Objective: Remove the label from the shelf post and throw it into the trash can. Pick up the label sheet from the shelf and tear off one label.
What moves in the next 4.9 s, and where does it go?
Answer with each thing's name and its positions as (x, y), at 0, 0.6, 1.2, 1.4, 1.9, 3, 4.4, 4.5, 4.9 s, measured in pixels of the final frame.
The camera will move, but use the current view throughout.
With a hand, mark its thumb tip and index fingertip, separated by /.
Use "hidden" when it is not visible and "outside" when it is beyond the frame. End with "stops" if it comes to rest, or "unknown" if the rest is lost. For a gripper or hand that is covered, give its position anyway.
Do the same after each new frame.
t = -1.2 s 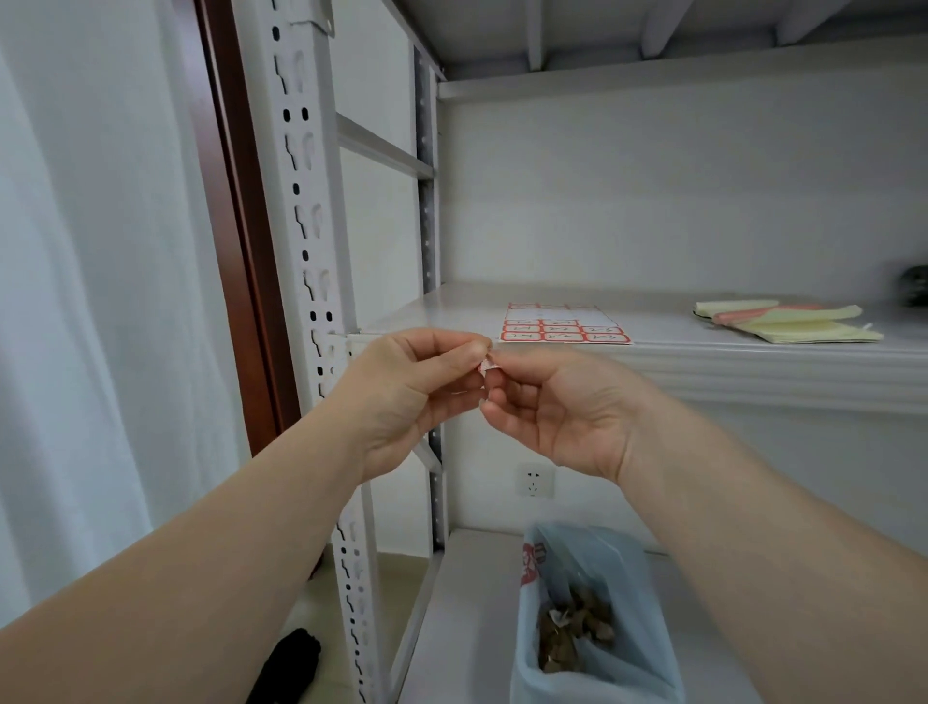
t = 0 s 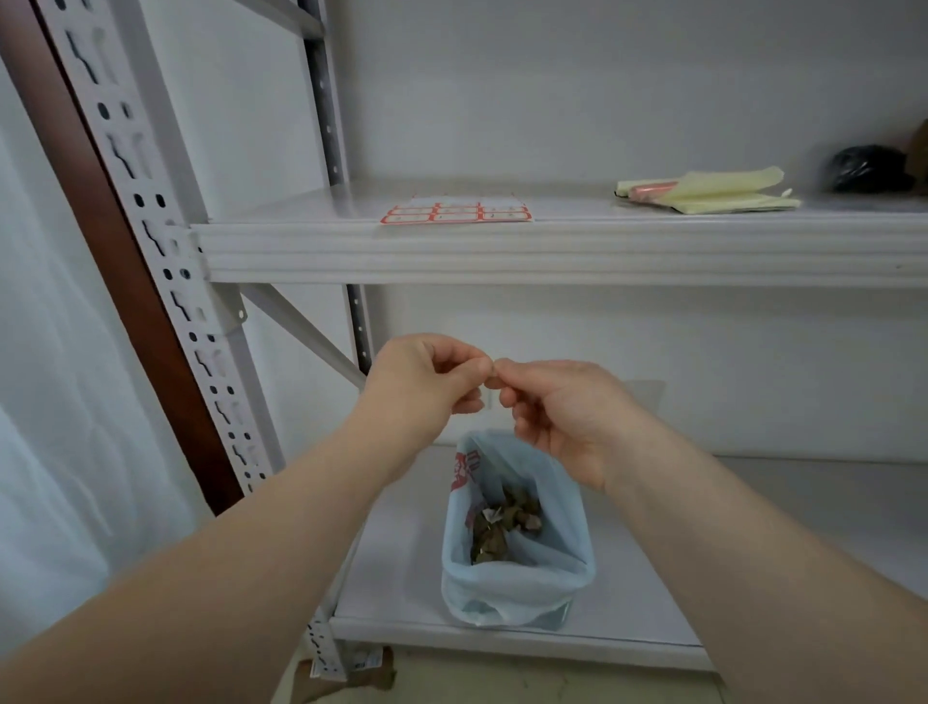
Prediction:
sheet of red-bordered labels: (457, 210) (457, 210) (457, 210) (457, 210) (465, 199) (410, 247) (417, 228) (414, 219) (405, 211)
red-bordered 2-2 label: hidden hidden hidden hidden hidden (374, 190) (399, 197) (396, 193) (382, 172)
left hand: (486, 361)/(493, 367) (499, 467)/(507, 471) (488, 393)/(499, 398) (477, 257)/(465, 297) (443, 242)/(440, 211) (391, 172)/(392, 143) (409, 170)/(411, 168) (399, 166)/(405, 168) (385, 138)/(397, 148)
right hand: (489, 368)/(483, 383) (535, 484)/(535, 486) (513, 404)/(500, 416) (462, 273)/(478, 333) (522, 192)/(513, 167) (429, 204)/(401, 133) (435, 190)/(406, 145) (430, 185)/(402, 136) (416, 175)/(393, 118)

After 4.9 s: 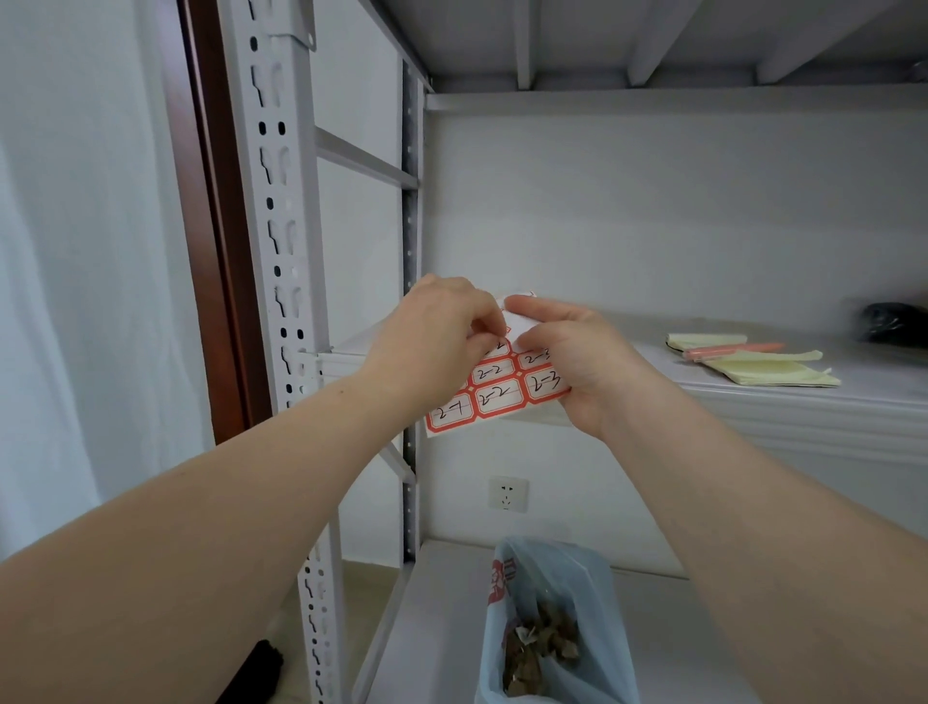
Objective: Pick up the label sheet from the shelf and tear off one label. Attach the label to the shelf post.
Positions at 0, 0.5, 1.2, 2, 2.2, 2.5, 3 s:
sheet of red-bordered labels: (497, 363) (497, 343) (521, 352) stops
red-bordered 2-2 label: (494, 347) (431, 285) (288, 295) (279, 270) stops
left hand: (496, 318)/(502, 322) (427, 285)/(431, 267) (275, 290)/(270, 276) (262, 270)/(252, 253) (260, 272)/(252, 255) (256, 270)/(257, 255) (261, 274)/(273, 258)
right hand: (516, 344)/(498, 297) (524, 334)/(527, 299) (297, 294)/(291, 290) (302, 257)/(308, 237) (304, 258)/(306, 241) (306, 254)/(305, 245) (299, 271)/(285, 267)

